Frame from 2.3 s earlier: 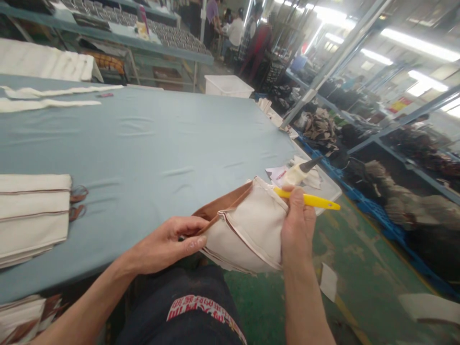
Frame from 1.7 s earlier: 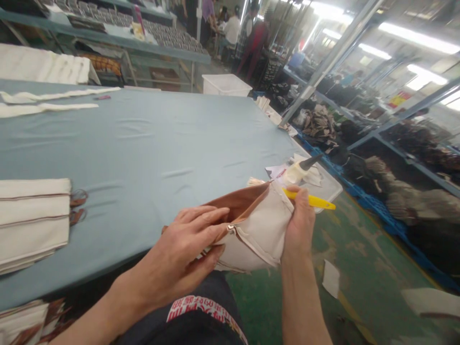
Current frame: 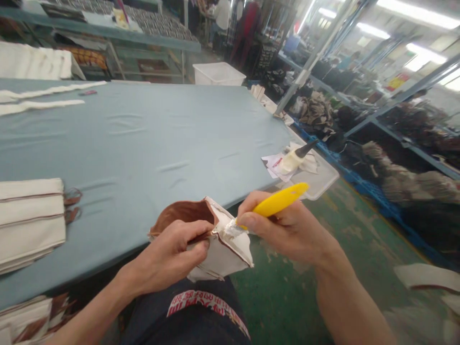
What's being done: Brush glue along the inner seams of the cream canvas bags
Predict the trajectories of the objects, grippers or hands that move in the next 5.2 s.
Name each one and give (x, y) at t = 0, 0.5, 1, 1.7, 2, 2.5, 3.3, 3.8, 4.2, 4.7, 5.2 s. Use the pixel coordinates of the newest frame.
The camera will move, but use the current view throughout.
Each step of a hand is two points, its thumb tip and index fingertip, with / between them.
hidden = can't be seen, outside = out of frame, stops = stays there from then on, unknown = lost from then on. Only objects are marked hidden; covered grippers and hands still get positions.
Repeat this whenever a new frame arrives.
yellow-handled glue brush: (266, 208) (234, 193) (274, 181) (253, 217) (281, 206) (281, 239) (256, 203) (247, 191) (267, 183) (271, 191) (253, 205)
cream canvas bag with brown lining: (212, 240) (215, 239) (228, 232) (216, 245) (219, 235) (214, 218) (207, 221) (219, 233) (224, 227) (224, 230) (216, 228)
left hand: (207, 245)/(210, 255) (204, 243)/(196, 251) (208, 226)/(208, 242) (209, 235)/(207, 252) (208, 231)/(218, 241) (212, 225)/(223, 227) (209, 227)/(221, 229) (215, 227)/(222, 237) (214, 222)/(219, 229) (214, 222)/(221, 226) (218, 224)/(223, 229)
right hand: (239, 213)/(239, 229) (205, 201)/(216, 223) (270, 177)/(252, 191) (225, 217)/(220, 230) (277, 199)/(258, 209) (260, 229)/(250, 231) (259, 187)/(249, 206) (232, 186)/(230, 205) (267, 173)/(253, 187) (271, 181)/(256, 195) (255, 194)/(241, 213)

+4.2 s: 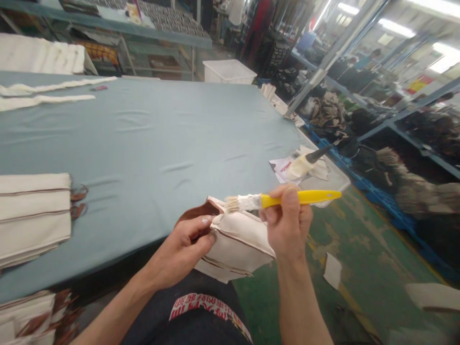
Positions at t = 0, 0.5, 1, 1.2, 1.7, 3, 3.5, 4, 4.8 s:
yellow-handled glue brush: (282, 199) (285, 208) (267, 226) (262, 233) (260, 240) (265, 234) (265, 240) (258, 220) (282, 207)
cream canvas bag with brown lining: (230, 241) (230, 246) (221, 243) (219, 240) (220, 246) (217, 241) (211, 234) (215, 245) (224, 239)
left hand: (219, 236)/(225, 242) (220, 236)/(226, 240) (224, 240)/(229, 244) (228, 240)/(234, 236) (223, 231)/(220, 239) (219, 221)/(211, 228) (212, 219)/(206, 229) (217, 226)/(209, 236) (213, 232)/(226, 232)
right hand: (284, 189)/(265, 201) (287, 197)/(267, 209) (270, 215)/(251, 231) (267, 220)/(247, 237) (246, 226)/(237, 226) (243, 230)/(237, 230) (236, 234)/(230, 232) (239, 212)/(233, 207) (275, 199)/(263, 199)

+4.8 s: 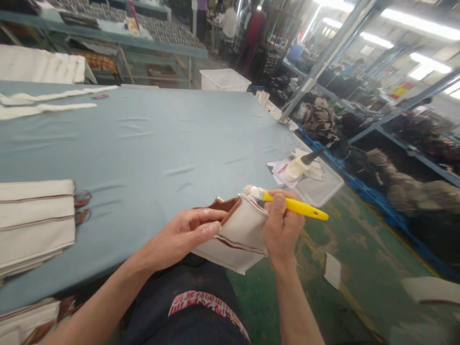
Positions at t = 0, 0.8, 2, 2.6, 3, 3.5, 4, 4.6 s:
yellow-handled glue brush: (285, 202) (290, 205) (271, 221) (272, 238) (286, 226) (277, 233) (270, 237) (264, 231)
cream canvas bag with brown lining: (234, 233) (225, 230) (235, 241) (205, 215) (213, 218) (215, 225) (220, 235) (226, 240)
left hand: (224, 225)/(235, 227) (212, 220)/(216, 230) (225, 232)/(220, 251) (215, 225)/(224, 229) (215, 226)/(223, 232) (214, 220)/(217, 231) (229, 228)/(229, 236) (229, 222)/(233, 224)
right hand: (278, 195)/(266, 196) (288, 196)/(273, 198) (278, 213)/(260, 228) (249, 226)/(241, 236) (269, 215)/(259, 226) (268, 219)/(255, 235) (256, 227)/(247, 228) (250, 228)/(243, 230)

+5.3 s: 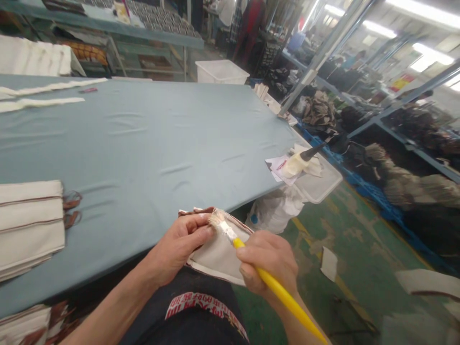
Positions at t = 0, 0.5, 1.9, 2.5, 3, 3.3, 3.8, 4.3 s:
yellow-handled glue brush: (257, 267) (270, 239) (269, 207) (259, 251) (269, 269) (284, 258) (260, 230) (267, 221)
cream canvas bag with brown lining: (219, 247) (224, 250) (206, 236) (205, 236) (212, 245) (219, 242) (218, 240) (221, 244)
left hand: (224, 231)/(228, 227) (224, 236)/(227, 235) (206, 236)/(203, 251) (211, 245)/(209, 261) (217, 246)/(216, 262) (217, 242)/(218, 259) (211, 238)/(212, 253) (215, 240)/(217, 256)
right hand: (248, 261)/(237, 256) (253, 235)/(247, 235) (267, 200)/(254, 203) (252, 242)/(238, 249) (255, 260)/(243, 262) (271, 251)/(256, 252) (262, 218)/(249, 235) (264, 206)/(255, 225)

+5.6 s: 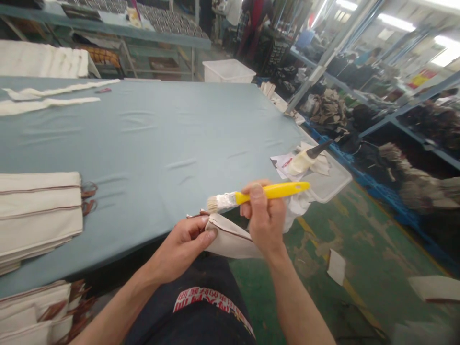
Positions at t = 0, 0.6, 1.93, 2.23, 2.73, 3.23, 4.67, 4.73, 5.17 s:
yellow-handled glue brush: (257, 195) (276, 229) (251, 227) (245, 224) (240, 226) (267, 238) (199, 237) (208, 232) (247, 210)
cream canvas bag with brown lining: (226, 237) (231, 232) (214, 236) (215, 237) (209, 225) (216, 220) (213, 211) (214, 208) (207, 219)
left hand: (224, 231)/(219, 246) (229, 224)/(234, 229) (209, 227)/(218, 223) (210, 226)/(219, 223) (210, 217)/(217, 210) (216, 219)/(221, 210) (205, 219)/(204, 217) (203, 217)/(203, 216) (207, 211)/(215, 208)
right hand: (256, 185)/(241, 198) (257, 223)/(252, 224) (242, 227)/(234, 227) (236, 220)/(229, 226) (233, 221)/(224, 222) (258, 228)/(252, 229) (194, 224)/(188, 227) (199, 222)/(193, 223) (240, 204)/(232, 215)

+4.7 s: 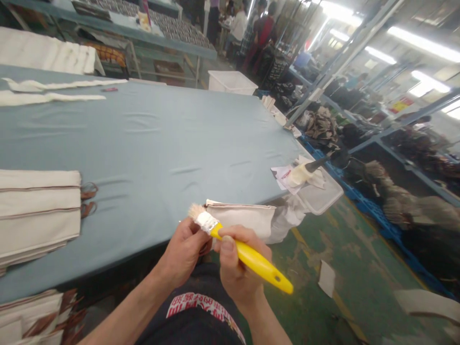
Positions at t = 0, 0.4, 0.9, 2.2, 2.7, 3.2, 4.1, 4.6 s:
yellow-handled glue brush: (236, 246) (266, 224) (282, 219) hidden hidden (157, 195) (90, 259) hidden
cream canvas bag with brown lining: (236, 220) (225, 235) (236, 231) (118, 208) (27, 179) (22, 217) (43, 212) (43, 212)
left hand: (225, 229)/(221, 227) (230, 224)/(233, 219) (239, 219)/(240, 214) (81, 194)/(97, 183) outside outside unknown
right hand: (226, 235)/(219, 236) (260, 218)/(251, 227) (266, 213)/(260, 217) unknown

